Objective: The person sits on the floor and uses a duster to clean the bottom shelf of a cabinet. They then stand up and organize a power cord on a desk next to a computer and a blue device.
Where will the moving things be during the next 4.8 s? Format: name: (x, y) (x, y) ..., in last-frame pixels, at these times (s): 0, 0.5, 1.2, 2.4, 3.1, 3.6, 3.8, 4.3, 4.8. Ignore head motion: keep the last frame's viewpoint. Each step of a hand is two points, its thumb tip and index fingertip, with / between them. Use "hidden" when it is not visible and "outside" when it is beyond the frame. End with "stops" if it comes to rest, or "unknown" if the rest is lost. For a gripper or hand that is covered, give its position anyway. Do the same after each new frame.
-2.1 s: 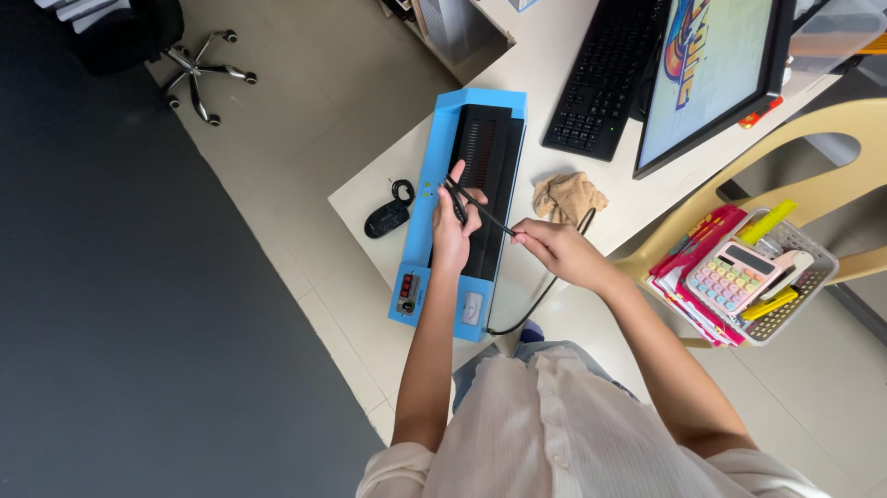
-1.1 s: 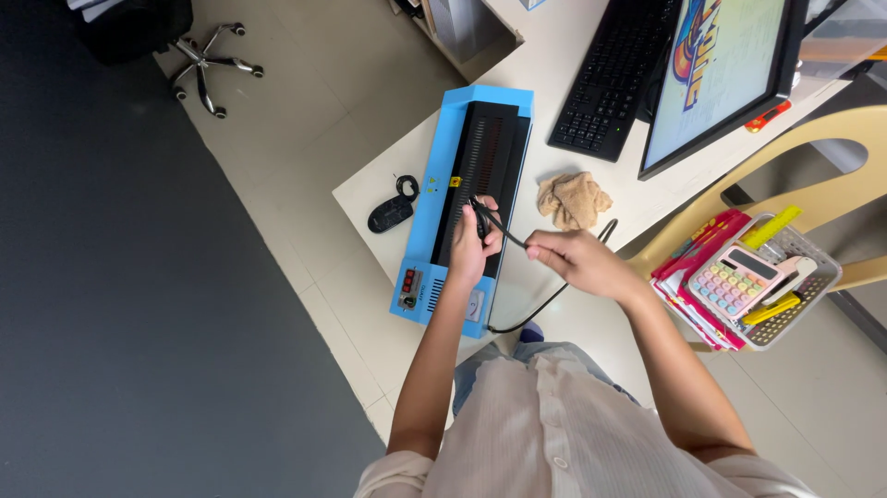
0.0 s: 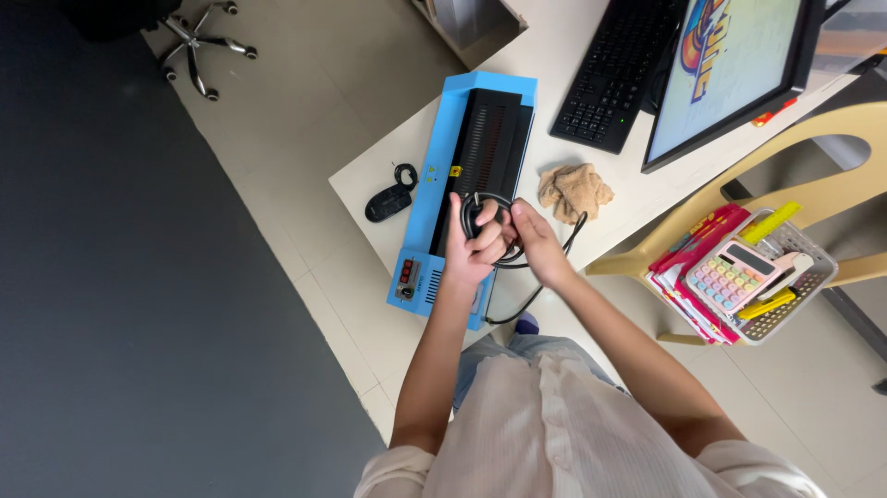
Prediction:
black power cord: (503, 238) (497, 223) (517, 212) (545, 184) (519, 205) (530, 217) (530, 221) (549, 227) (549, 234)
left hand: (448, 193)/(478, 222) (438, 184)/(468, 208) (532, 240)/(520, 224) (535, 218)/(531, 188) (464, 176)/(496, 175) (486, 189)/(504, 213) (484, 201)/(500, 223) (526, 197)/(529, 202) (529, 209)/(531, 201)
right hand: (509, 211)/(498, 229) (516, 215)/(512, 204) (544, 208)/(532, 211) (593, 197)/(574, 193) (526, 237)/(530, 239) (544, 181)/(523, 171) (532, 191)/(525, 215) (544, 191)/(548, 187) (538, 211)/(548, 197)

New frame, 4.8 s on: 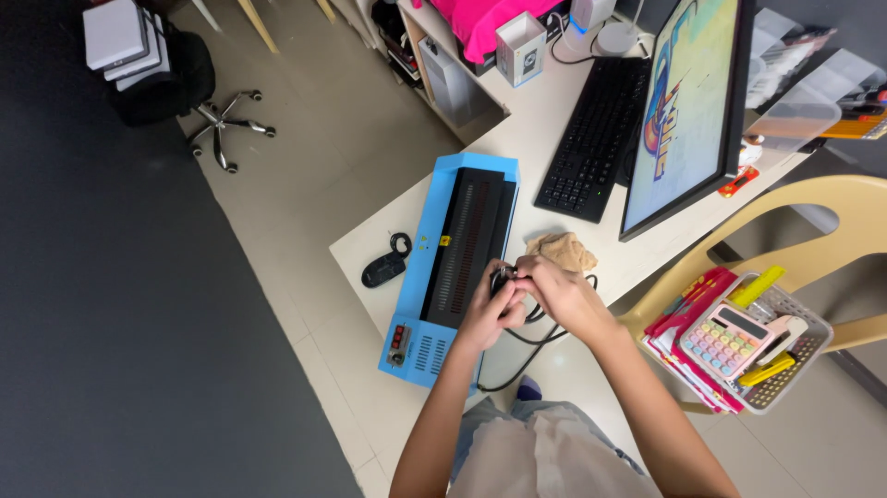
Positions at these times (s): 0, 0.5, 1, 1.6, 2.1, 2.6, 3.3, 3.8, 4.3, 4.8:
black power cord: (528, 307) (519, 309) (524, 306) (516, 308) (481, 297) (470, 304) (481, 304) (468, 280) (453, 271) (459, 305)
left hand: (510, 283)/(512, 275) (499, 268)/(509, 294) (503, 262)/(520, 297) (493, 273)/(504, 302) (438, 257)/(462, 284) (439, 279)/(457, 293) (480, 319)/(476, 324) (473, 276)/(482, 273) (417, 236)/(443, 227) (429, 269)/(449, 287)
right hand: (516, 286)/(524, 273) (520, 274)/(531, 265) (530, 267)/(541, 260) (530, 281)/(529, 271) (497, 286)/(489, 270) (480, 298)/(468, 265) (498, 272)/(520, 279) (480, 289)/(475, 272) (465, 303)/(471, 316) (489, 320)/(507, 328)

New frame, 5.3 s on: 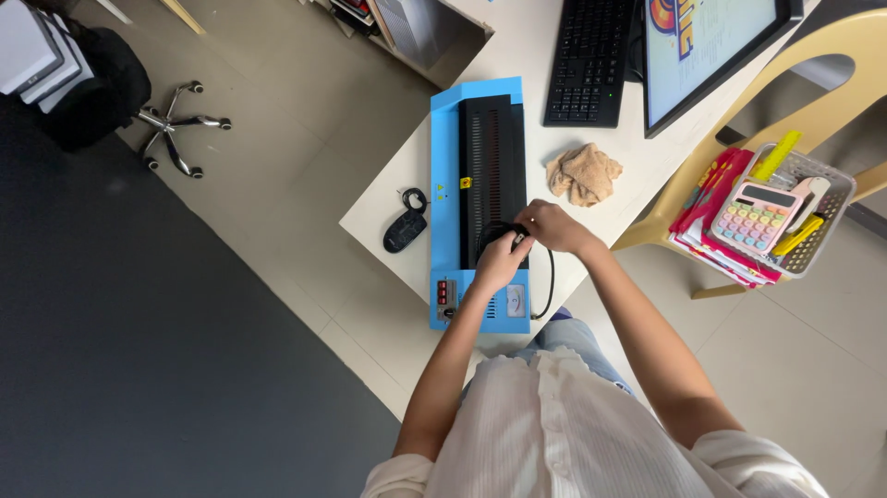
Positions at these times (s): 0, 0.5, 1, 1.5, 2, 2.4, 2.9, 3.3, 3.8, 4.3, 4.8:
black power cord: (513, 241) (537, 238) (574, 256) (567, 284) (563, 306) (558, 302) (556, 280) (528, 279) (497, 314) (531, 290) (571, 282)
left hand: (535, 241)/(525, 246) (571, 256)/(546, 233) (598, 284)/(592, 272) (567, 265)/(567, 271) (562, 280)/(563, 293) (558, 285)/(562, 293) (578, 271)/(557, 263) (545, 279)/(533, 275) (505, 319)/(479, 317) (530, 275)/(518, 262) (571, 272)/(555, 261)
right hand: (522, 228)/(518, 226) (566, 235)/(564, 229) (569, 236)/(578, 222) (587, 277)/(573, 254) (575, 303)/(572, 276) (575, 328)/(567, 294) (579, 286)/(572, 263) (558, 289)/(543, 264) (528, 323)/(508, 298) (548, 270)/(533, 259) (588, 265)/(574, 260)

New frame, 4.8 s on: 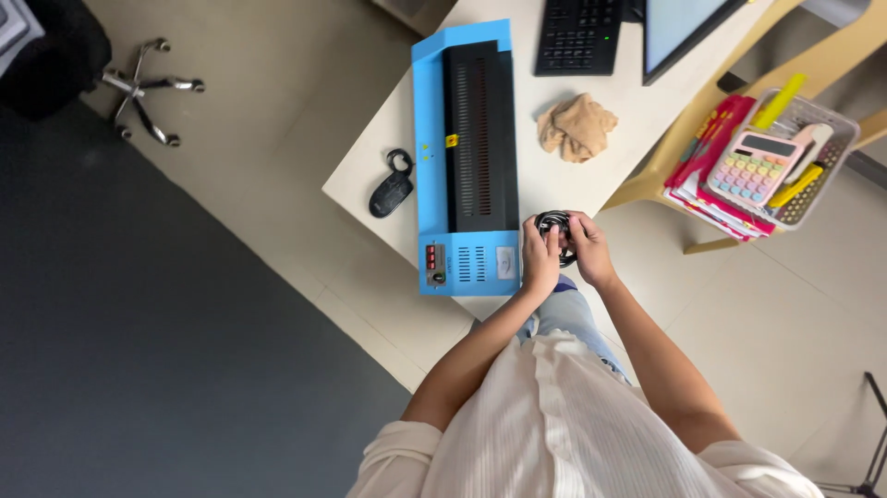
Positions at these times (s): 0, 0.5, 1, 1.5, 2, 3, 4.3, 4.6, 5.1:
black power cord: (556, 237) (560, 262) (554, 240) (545, 230) (541, 211) (536, 208) (532, 212) (533, 214) (535, 229)
left hand: (555, 226)/(540, 216) (568, 249)/(562, 250) (560, 225)/(549, 220) (548, 209)/(548, 199) (545, 215)/(545, 189) (547, 225)/(543, 193) (543, 224)/(541, 192) (541, 227)/(543, 196) (534, 272)/(526, 239)
right hand: (573, 218)/(559, 214) (565, 235)/(557, 238) (573, 215)/(560, 214) (559, 197)/(556, 198) (550, 201)/(558, 179) (549, 222)/(554, 193) (547, 229)/(552, 194) (544, 236)/(551, 198) (541, 266)/(550, 229)

